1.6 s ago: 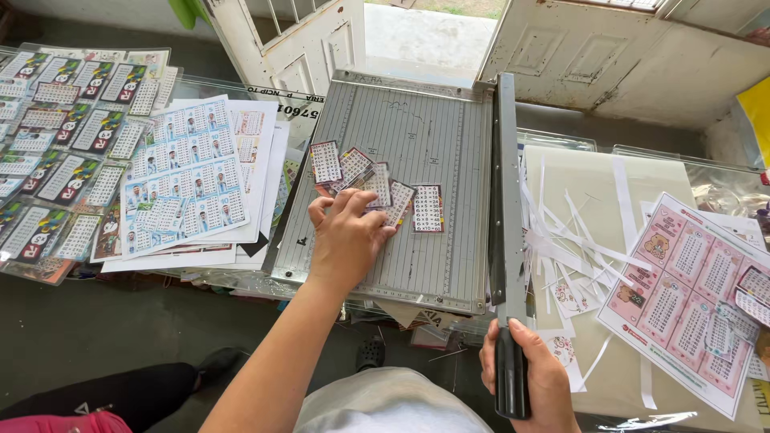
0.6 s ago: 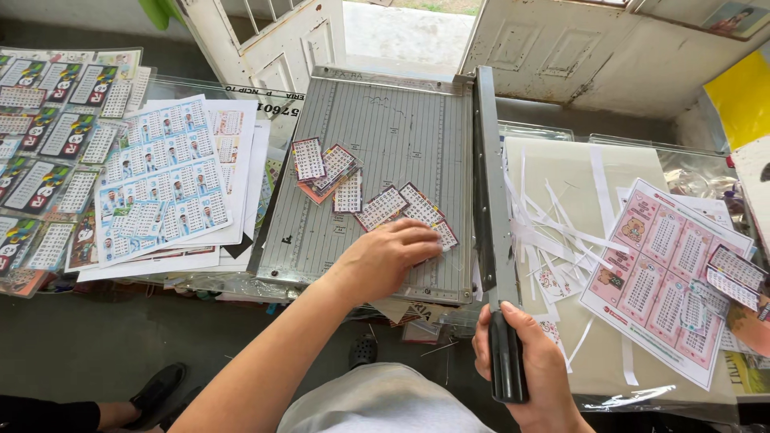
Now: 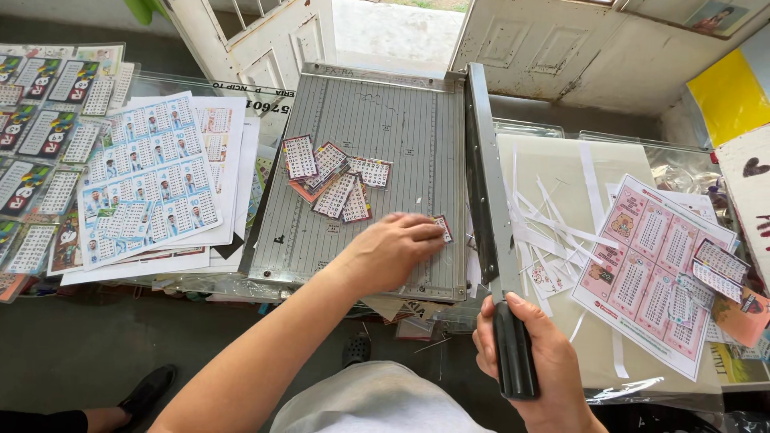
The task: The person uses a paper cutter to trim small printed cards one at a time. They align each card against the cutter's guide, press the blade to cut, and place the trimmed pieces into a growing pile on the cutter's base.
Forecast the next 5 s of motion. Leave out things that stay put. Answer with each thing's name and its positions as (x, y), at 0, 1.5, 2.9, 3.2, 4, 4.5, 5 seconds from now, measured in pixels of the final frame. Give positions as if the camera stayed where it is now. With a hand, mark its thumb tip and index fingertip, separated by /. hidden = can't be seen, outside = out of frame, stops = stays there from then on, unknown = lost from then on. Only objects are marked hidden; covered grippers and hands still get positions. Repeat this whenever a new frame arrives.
small dark-bordered printed card: (434, 230) (449, 223) (451, 222) (450, 224) (436, 215) (434, 229) (447, 233)
left hand: (425, 252)/(442, 243) (452, 234)/(449, 227) (454, 235)/(460, 225) (453, 237)/(459, 224) (402, 233)/(418, 218) (439, 257)/(432, 240) (420, 258)/(457, 242)
right hand: (510, 296)/(482, 313) (499, 302)/(472, 316) (492, 308)/(467, 318) (499, 305)/(473, 317) (514, 296)/(482, 311) stops

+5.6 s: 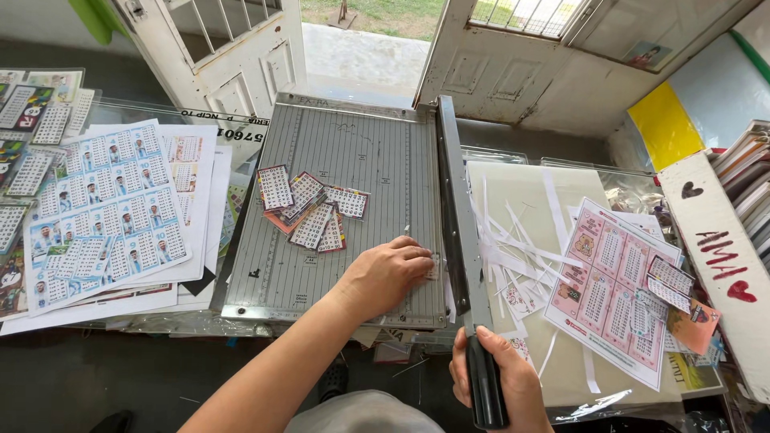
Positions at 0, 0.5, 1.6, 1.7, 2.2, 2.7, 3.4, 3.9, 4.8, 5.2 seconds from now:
small dark-bordered printed card: (425, 265) (429, 264) (419, 256) (419, 256) (426, 265) (426, 267) (427, 267) (415, 255) (418, 243) (429, 261)
left hand: (428, 274)/(431, 267) (427, 275)/(439, 265) (427, 276)/(424, 255) (427, 267)/(414, 257) (428, 280)/(425, 252) (430, 283)/(429, 250) (431, 282)/(435, 250) (421, 274)/(432, 261) (419, 268)/(421, 268) (420, 277)/(436, 257)

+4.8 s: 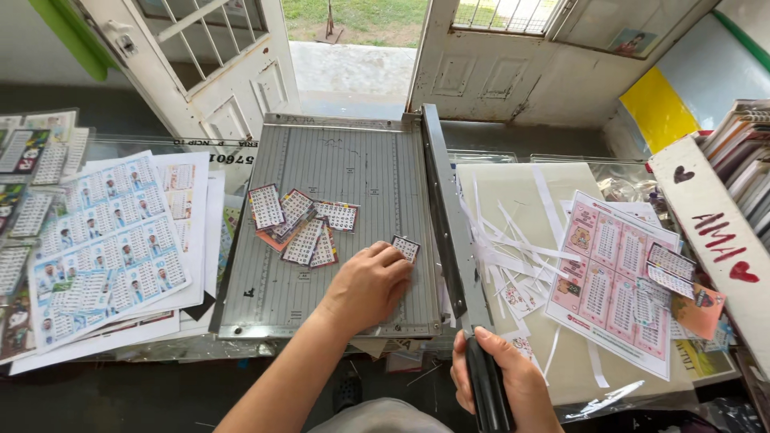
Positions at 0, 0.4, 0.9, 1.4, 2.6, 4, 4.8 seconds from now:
small dark-bordered printed card: (403, 253) (414, 269) (415, 271) (417, 270) (417, 269) (418, 269) (398, 273)
left hand: (406, 277)/(408, 277) (406, 286)/(421, 265) (411, 288)/(416, 280) (411, 283)/(426, 270) (407, 286)/(427, 273) (412, 287)/(428, 274) (391, 279)/(389, 267)
right hand: (480, 327)/(452, 347) (473, 333)/(447, 352) (465, 337)/(440, 356) (465, 339)/(439, 357) (466, 340)/(439, 355) (457, 346)/(436, 360) (475, 334)/(447, 352)

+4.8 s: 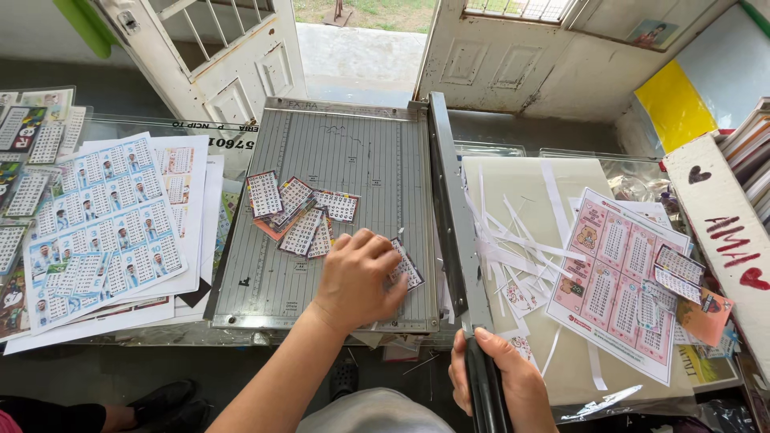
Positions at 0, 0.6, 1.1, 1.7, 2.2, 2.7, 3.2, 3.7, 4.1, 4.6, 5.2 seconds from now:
small dark-bordered printed card: (404, 265) (415, 268) (420, 268) (421, 266) (420, 268) (420, 264) (422, 266) (411, 247) (380, 217) (371, 199) (368, 200)
small dark-bordered printed card: (470, 255) (470, 255) (470, 255) (470, 255) (470, 255) (470, 255) (470, 255) (470, 255) (462, 256) (520, 222) (377, 275)
left hand: (397, 270)/(395, 259) (425, 294)/(419, 269) (431, 294)/(431, 262) (428, 291)/(431, 263) (428, 293)/(431, 264) (427, 293)/(430, 264) (429, 296)/(432, 267) (424, 278)/(418, 240) (394, 246)/(384, 216) (402, 248)/(387, 217) (366, 263)/(364, 226)
right hand: (481, 329)/(452, 346) (472, 333)/(447, 350) (469, 335)/(446, 352) (466, 338)/(444, 352) (463, 341)/(441, 354) (467, 339)/(443, 353) (464, 343)/(442, 353) (465, 340)/(448, 356) (463, 253)/(468, 229) (541, 224)/(532, 208) (454, 279)/(455, 263)

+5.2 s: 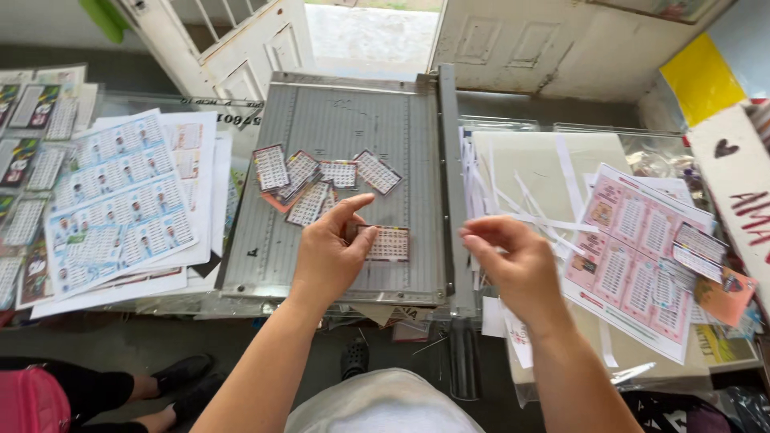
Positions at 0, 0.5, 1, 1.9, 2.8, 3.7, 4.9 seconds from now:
paper cutter blade arm with black handle: (456, 233) (477, 231) (468, 230) (465, 230) (462, 230) (472, 230) (470, 229)
small dark-bordered printed card: (384, 243) (407, 254) (427, 233) (424, 232) (424, 232) (403, 232) (426, 233)
left hand: (373, 231)/(370, 194) (402, 243)/(413, 243) (432, 247)/(429, 232) (430, 246)/(436, 228) (431, 248)/(435, 230) (395, 214)/(404, 198) (434, 248)/(437, 209)
right hand: (461, 246)/(462, 230) (498, 303)/(464, 326) (488, 303)/(455, 328) (479, 308)/(449, 329) (474, 310)/(445, 331) (491, 301)/(462, 329) (483, 306)/(457, 330)

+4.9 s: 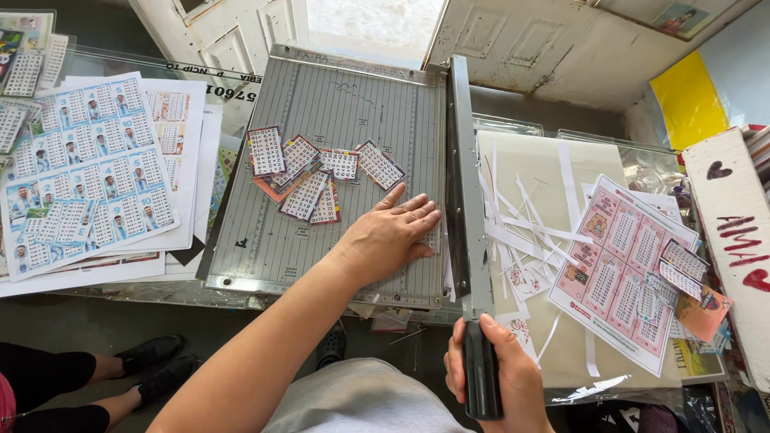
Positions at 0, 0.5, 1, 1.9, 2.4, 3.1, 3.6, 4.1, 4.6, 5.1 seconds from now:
small dark-bordered printed card: (428, 237) (428, 236) (429, 237) (427, 241) (428, 242) (425, 210) (430, 226) stops
left hand: (434, 252)/(439, 212) (434, 252)/(439, 213) (435, 253)/(439, 214) (432, 253)/(440, 216) (429, 256)/(438, 218) (425, 232)/(419, 214) (430, 236)/(426, 234) (422, 234)/(440, 232) (415, 235)/(440, 233) (415, 235)/(440, 232)
right hand: (484, 318)/(455, 341) (485, 317)/(454, 341) (485, 320)/(454, 342) (476, 323)/(447, 345) (467, 327)/(438, 342) (500, 310)/(465, 334) (488, 314)/(456, 336) (482, 317)/(452, 338) stops

